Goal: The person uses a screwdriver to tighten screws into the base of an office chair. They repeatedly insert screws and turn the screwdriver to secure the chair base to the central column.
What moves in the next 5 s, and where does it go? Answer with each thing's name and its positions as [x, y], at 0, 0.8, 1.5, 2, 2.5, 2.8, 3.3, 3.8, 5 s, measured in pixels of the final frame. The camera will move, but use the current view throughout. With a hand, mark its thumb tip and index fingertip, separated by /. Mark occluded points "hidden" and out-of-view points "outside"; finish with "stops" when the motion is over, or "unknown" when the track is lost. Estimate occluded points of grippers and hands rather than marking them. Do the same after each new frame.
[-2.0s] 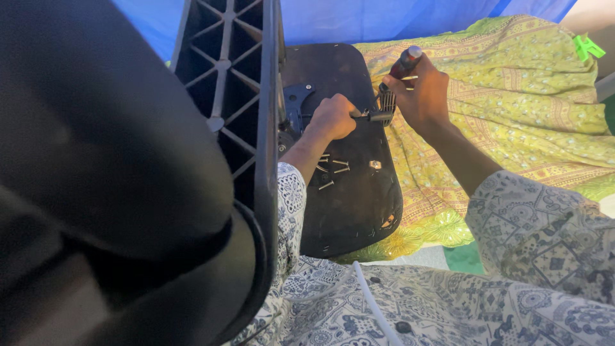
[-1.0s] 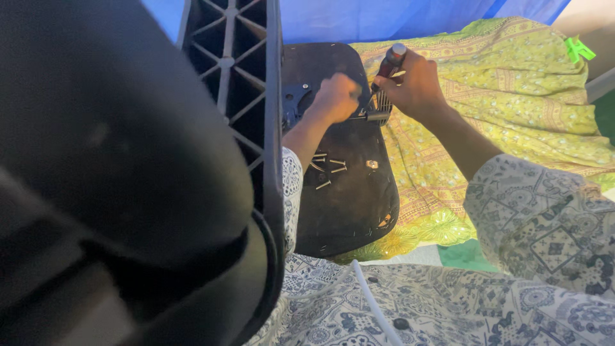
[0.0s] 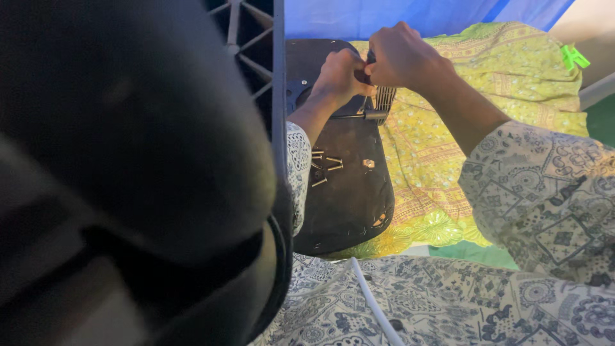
screwdriver with red and black handle: [366, 75] [370, 73] [373, 66] [371, 63] [371, 69] stops
left hand: [370, 93]/[368, 71] [372, 91]/[366, 74] [379, 83]/[368, 66] [372, 75]/[372, 63] [366, 81]/[373, 66] [367, 80]/[372, 66] [369, 82]/[371, 71] [375, 83]/[373, 67] [377, 85]/[367, 68]
right hand: [373, 72]/[378, 59] [373, 52]/[387, 42] [373, 45]/[385, 31] [373, 53]/[379, 31] [381, 55]/[379, 40] [369, 59]/[379, 41] [372, 61]/[365, 48] [371, 58]/[366, 45] [371, 57]/[378, 44]

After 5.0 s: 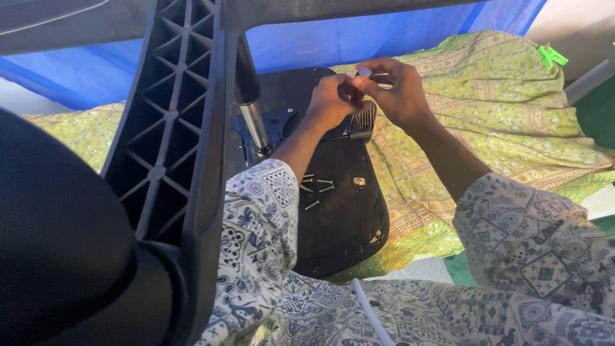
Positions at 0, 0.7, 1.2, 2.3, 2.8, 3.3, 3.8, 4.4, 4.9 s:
right hand: [357, 83]/[363, 70] [363, 73]/[369, 63] [352, 77]/[366, 66] [363, 75]/[366, 61] [368, 71]/[374, 58] [360, 75]/[363, 59] [361, 72]/[359, 64] [356, 73]/[358, 63] [366, 71]/[369, 62]

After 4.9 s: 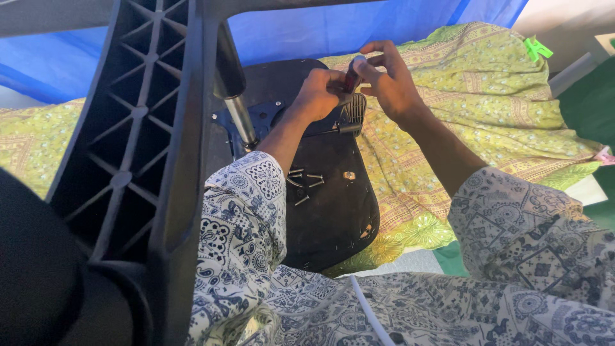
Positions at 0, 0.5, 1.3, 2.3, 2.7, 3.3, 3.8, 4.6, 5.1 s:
left hand: [351, 98]/[353, 86] [354, 102]/[339, 89] [353, 96]/[351, 80] [351, 95]/[350, 81] [355, 94]/[356, 83] [358, 92]/[358, 75] [363, 94]/[350, 77] [356, 95]/[352, 77] [363, 97]/[346, 79]
right hand: [361, 63]/[365, 54] [348, 68]/[343, 61] [355, 67]/[350, 57] [354, 64]/[364, 56] [362, 59]/[352, 56] [365, 58]/[368, 55] [356, 69]/[357, 53] [360, 69]/[357, 48] [352, 70]/[364, 55]

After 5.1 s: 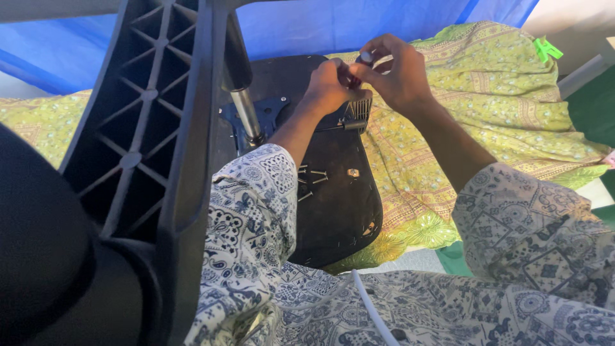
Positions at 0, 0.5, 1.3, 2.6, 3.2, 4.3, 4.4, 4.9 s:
left hand: [366, 97]/[349, 79] [361, 87]/[350, 71] [362, 87]/[356, 68] [370, 95]/[348, 77] [368, 93]/[346, 75] [370, 91]/[353, 70] [371, 90]/[352, 70] [362, 93]/[346, 67]
right hand: [355, 69]/[368, 54] [355, 69]/[377, 49] [361, 58]/[377, 45] [354, 69]/[364, 54] [359, 64]/[360, 45] [351, 65]/[367, 50] [354, 67]/[359, 48] [351, 61]/[367, 48]

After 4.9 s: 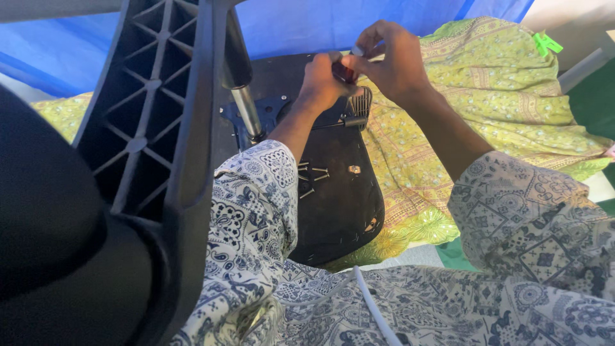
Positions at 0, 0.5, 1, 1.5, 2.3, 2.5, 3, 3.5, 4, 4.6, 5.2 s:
small metal screw: [341, 119] [339, 118] [339, 116] [338, 116] [340, 118] [340, 117] [338, 119] [340, 117] [340, 120] [338, 119] [325, 116]
left hand: [358, 91]/[342, 65] [357, 86]/[351, 73] [350, 88]/[353, 75] [351, 89]/[350, 77] [361, 91]/[344, 77] [356, 89]/[354, 69] [355, 91]/[350, 76] [361, 92]/[344, 77] [356, 91]/[346, 76] [354, 94]/[344, 82] [321, 114]/[326, 106]
right hand: [345, 59]/[361, 45] [351, 64]/[351, 47] [354, 61]/[359, 42] [351, 60]/[352, 41] [351, 59]/[365, 47] [361, 52]/[359, 45] [357, 58]/[359, 43] [351, 60]/[351, 49] [347, 64]/[352, 49] [353, 66]/[350, 50] [357, 66]/[351, 49]

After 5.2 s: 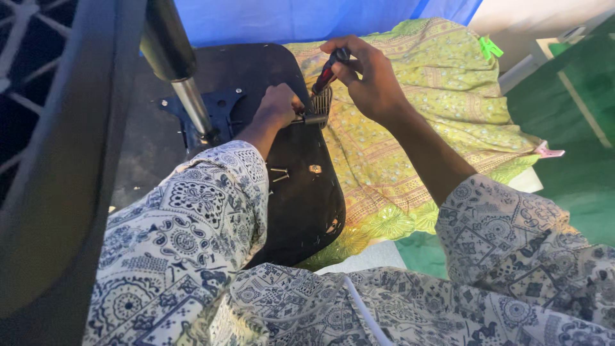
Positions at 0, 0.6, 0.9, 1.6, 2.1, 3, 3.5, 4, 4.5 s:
screwdriver with red and black handle: [322, 82] [320, 74] [322, 71] [336, 148] [327, 157] [297, 179] [279, 195] [234, 185] [207, 188]
small metal screw: [300, 114] [291, 103] [278, 86] [293, 155] hidden hidden hidden hidden hidden
left hand: [296, 112]/[302, 105] [296, 105]/[291, 102] [285, 87]/[285, 90] [291, 157]/[298, 149] [283, 194]/[288, 169] [205, 215]/[200, 212] [187, 224]/[185, 202] [178, 228]/[184, 207] [182, 226]/[156, 202]
right hand: [335, 67]/[329, 49] [341, 54]/[334, 41] [353, 54]/[359, 46] [333, 163]/[345, 169] [325, 175]/[334, 178] [289, 196]/[299, 192] [280, 219]/[271, 203] [251, 215]/[239, 192] [217, 193]/[221, 176]

